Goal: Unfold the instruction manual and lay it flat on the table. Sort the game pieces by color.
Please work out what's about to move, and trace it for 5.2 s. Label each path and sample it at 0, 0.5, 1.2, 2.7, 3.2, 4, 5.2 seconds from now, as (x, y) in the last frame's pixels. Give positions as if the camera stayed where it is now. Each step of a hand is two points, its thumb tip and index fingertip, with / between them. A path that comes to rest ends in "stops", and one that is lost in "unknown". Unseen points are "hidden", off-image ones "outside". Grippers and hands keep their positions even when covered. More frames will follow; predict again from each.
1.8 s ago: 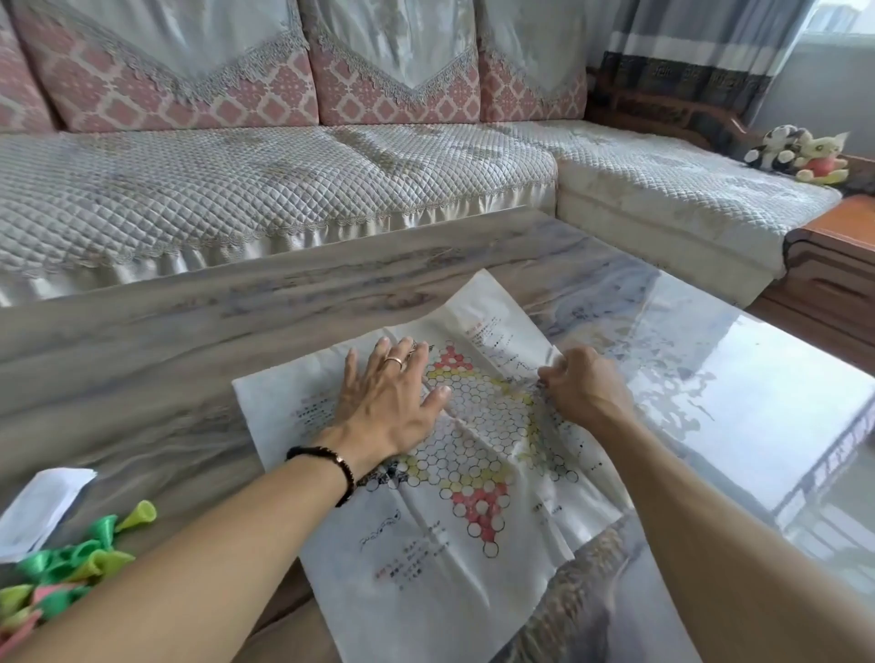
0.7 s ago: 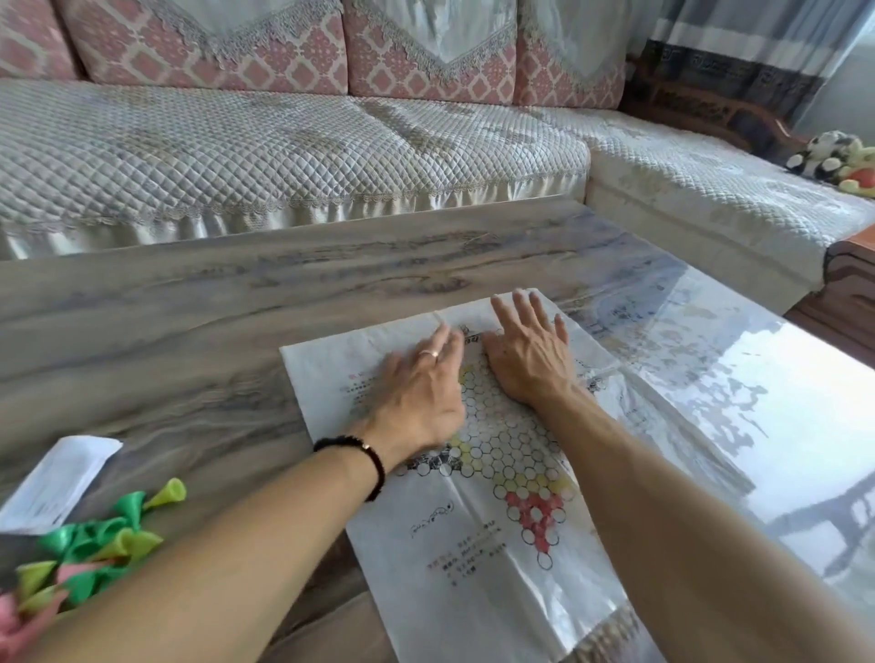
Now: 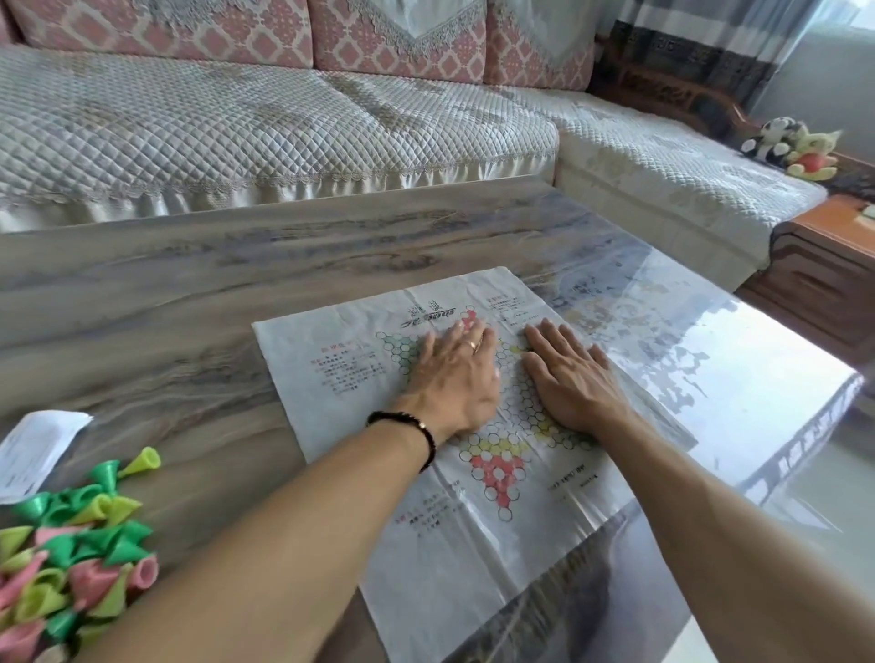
white printed game sheet: (458, 403) (453, 402) (460, 406) (482, 405) stops
left hand: (500, 364)/(494, 317) (487, 482)/(429, 366) (516, 517)/(464, 401) outside outside outside outside/(27, 435)
right hand: (528, 351)/(530, 320) (482, 363)/(485, 328) (537, 426)/(546, 378) outside outside outside (91, 479)/(65, 473)

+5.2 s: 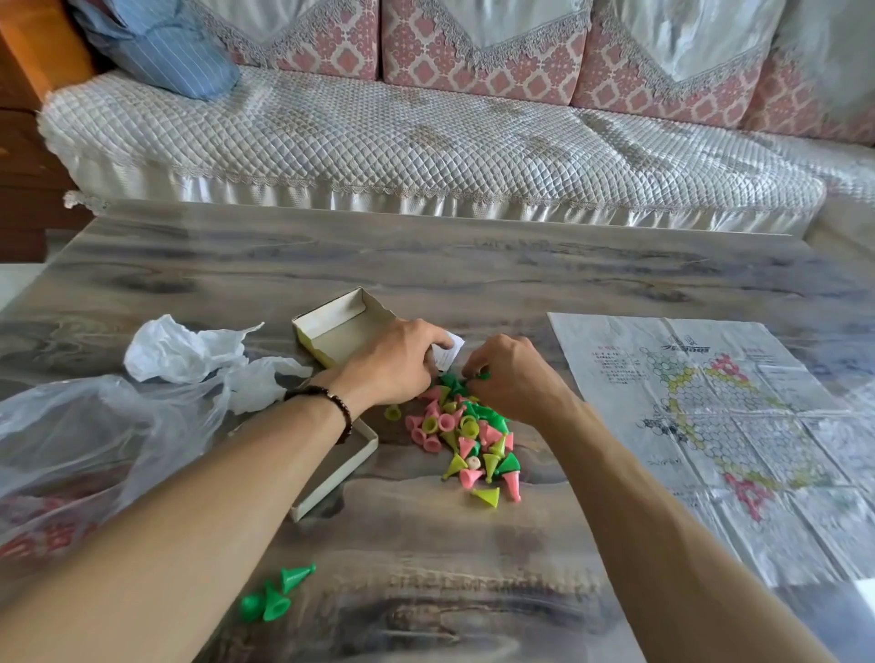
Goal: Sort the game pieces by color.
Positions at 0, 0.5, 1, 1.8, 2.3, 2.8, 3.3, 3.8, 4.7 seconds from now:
bunch of green cone game pieces: (275, 596) (275, 596) (275, 596) (281, 595) (294, 609) stops
left hand: (423, 361)/(451, 339) (454, 381)/(460, 383) (437, 372)/(442, 370) (239, 574)/(244, 573) (252, 526)/(257, 523) (462, 466)/(465, 444) (478, 438)/(473, 424) (461, 412)/(481, 412) (443, 426)/(461, 416)
right hand: (479, 376)/(461, 368) (483, 385)/(466, 384) (475, 360)/(464, 362) (298, 600)/(296, 577) (319, 581)/(307, 526) (504, 466)/(504, 444) (520, 450)/(516, 444) (509, 422)/(501, 411) (496, 442)/(495, 440)

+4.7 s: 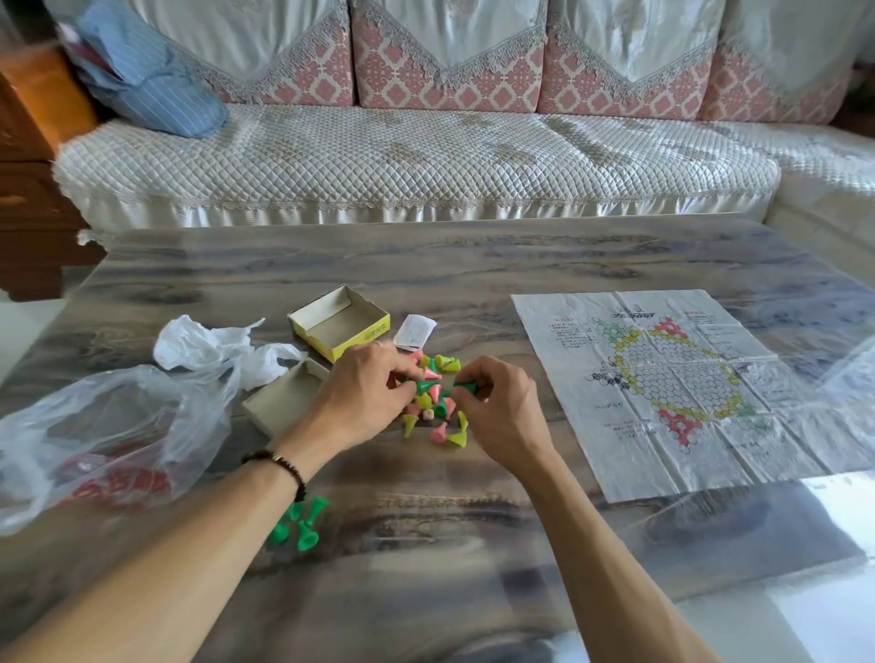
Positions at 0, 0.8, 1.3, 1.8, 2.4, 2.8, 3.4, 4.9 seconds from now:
bunch of green cone game pieces: (301, 524) (291, 513) (290, 510) (302, 527) (302, 527) (302, 527) (302, 527) (266, 540)
left hand: (412, 382)/(426, 374) (257, 525)/(267, 506) (285, 547)/(279, 472) (359, 444)/(354, 415) (434, 353)/(439, 345) (436, 352)/(430, 356) (442, 390)/(441, 384) (264, 517)/(268, 508)
right hand: (457, 393)/(455, 390) (317, 497)/(311, 480) (302, 540)/(303, 466) (419, 439)/(411, 426) (457, 384)/(434, 380) (473, 349)/(458, 325) (478, 367)/(470, 364) (329, 516)/(315, 495)

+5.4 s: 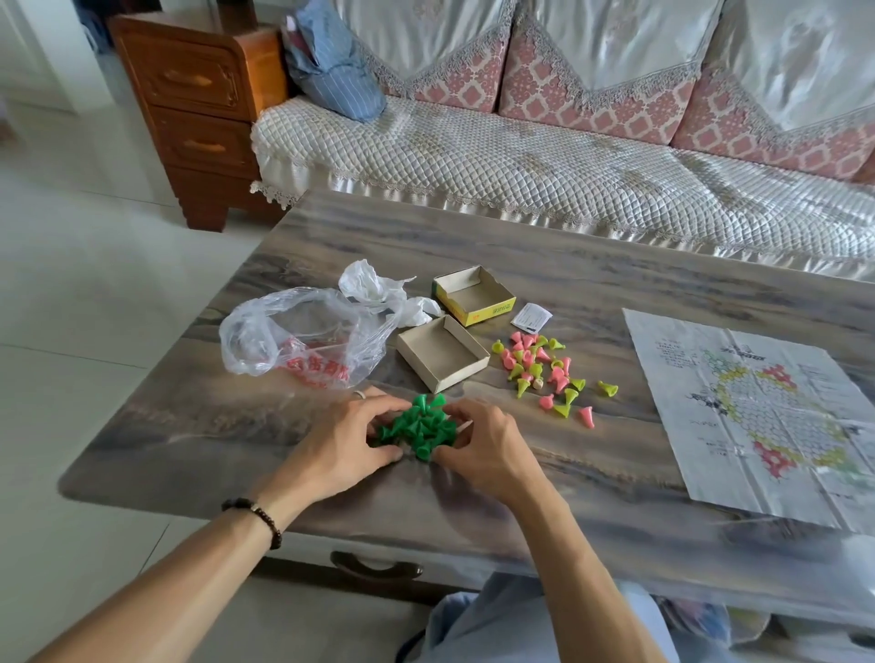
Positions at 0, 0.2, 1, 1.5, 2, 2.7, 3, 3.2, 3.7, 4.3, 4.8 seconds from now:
bunch of green cone game pieces: (421, 427) (422, 427) (449, 420) stops
bunch of pink cone game pieces: hidden hidden hidden hidden hidden hidden hidden hidden (611, 464) (596, 468) (596, 488)
left hand: (402, 450)/(413, 403) (408, 451)/(417, 408) (521, 461)/(517, 434) (549, 401)/(561, 377) (538, 393)/(542, 390) (534, 366)/(538, 367) (536, 372)/(543, 367) (546, 350)/(553, 346) (598, 474)/(607, 461) (600, 483)/(604, 448) (568, 406)/(561, 393)
right hand: (439, 449)/(436, 412) (440, 450)/(440, 410) (561, 416)/(559, 412) (587, 411)/(584, 403) (583, 368)/(579, 369) (559, 375)/(559, 380) (585, 366)/(580, 363) (594, 382)/(587, 371) (614, 463)/(613, 459) (612, 483)/(603, 461) (611, 407)/(605, 408)

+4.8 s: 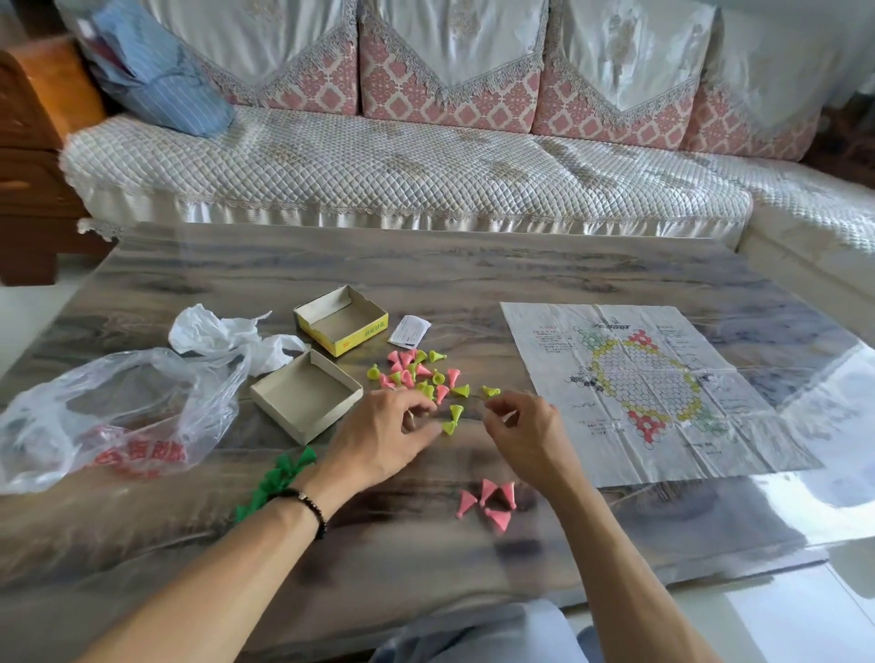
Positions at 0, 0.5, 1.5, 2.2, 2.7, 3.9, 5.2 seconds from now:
left hand: (443, 424)/(436, 410) (388, 368)/(405, 346) (411, 372)/(414, 368) (415, 351)/(419, 353) (470, 469)/(477, 465) (395, 375)/(395, 360) (430, 382)/(438, 382)
right hand: (487, 413)/(483, 414) (449, 372)/(436, 366) (445, 376)/(441, 379) (459, 371)/(455, 373) (532, 455)/(528, 460) (423, 366)/(425, 363) (458, 380)/(460, 378)

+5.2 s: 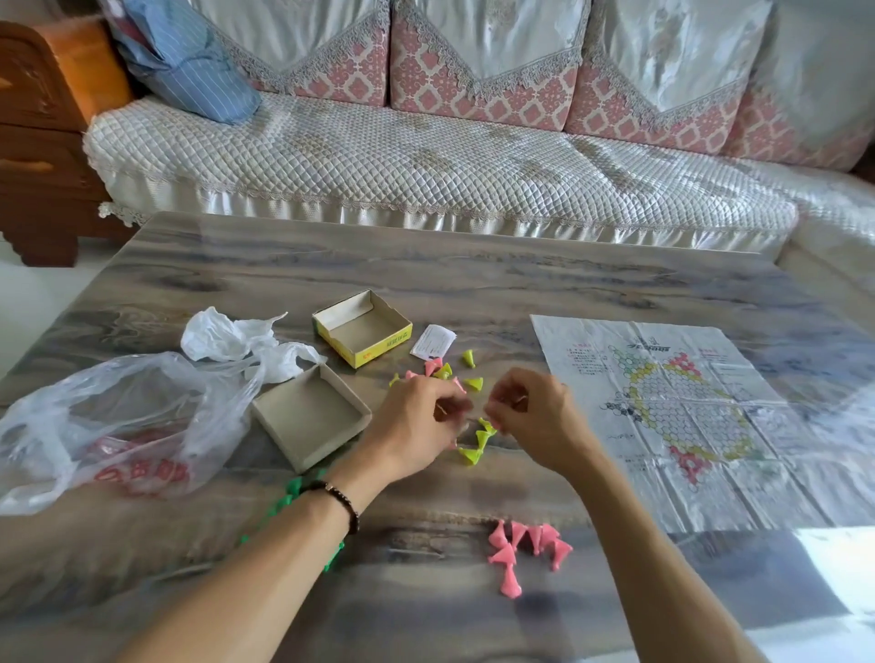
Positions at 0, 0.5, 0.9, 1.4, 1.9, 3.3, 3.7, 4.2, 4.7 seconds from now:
bunch of pink cone game pieces: (525, 551) (525, 551) (538, 544) (519, 546) (519, 546) (519, 546) (519, 546) (519, 546) (548, 548)
left hand: (462, 413)/(471, 412) (535, 502)/(543, 492) (522, 496)/(531, 498) (496, 462)/(505, 455) (424, 374)/(438, 349) (407, 373)/(411, 369) (394, 360)/(404, 356) (504, 495)/(511, 490) (535, 560)/(539, 549)
right hand: (492, 411)/(496, 411) (578, 526)/(584, 528) (584, 520)/(569, 511) (574, 466)/(579, 491) (470, 384)/(473, 373) (421, 373)/(416, 372) (425, 363)/(424, 369) (537, 452)/(533, 454) (587, 560)/(581, 553)

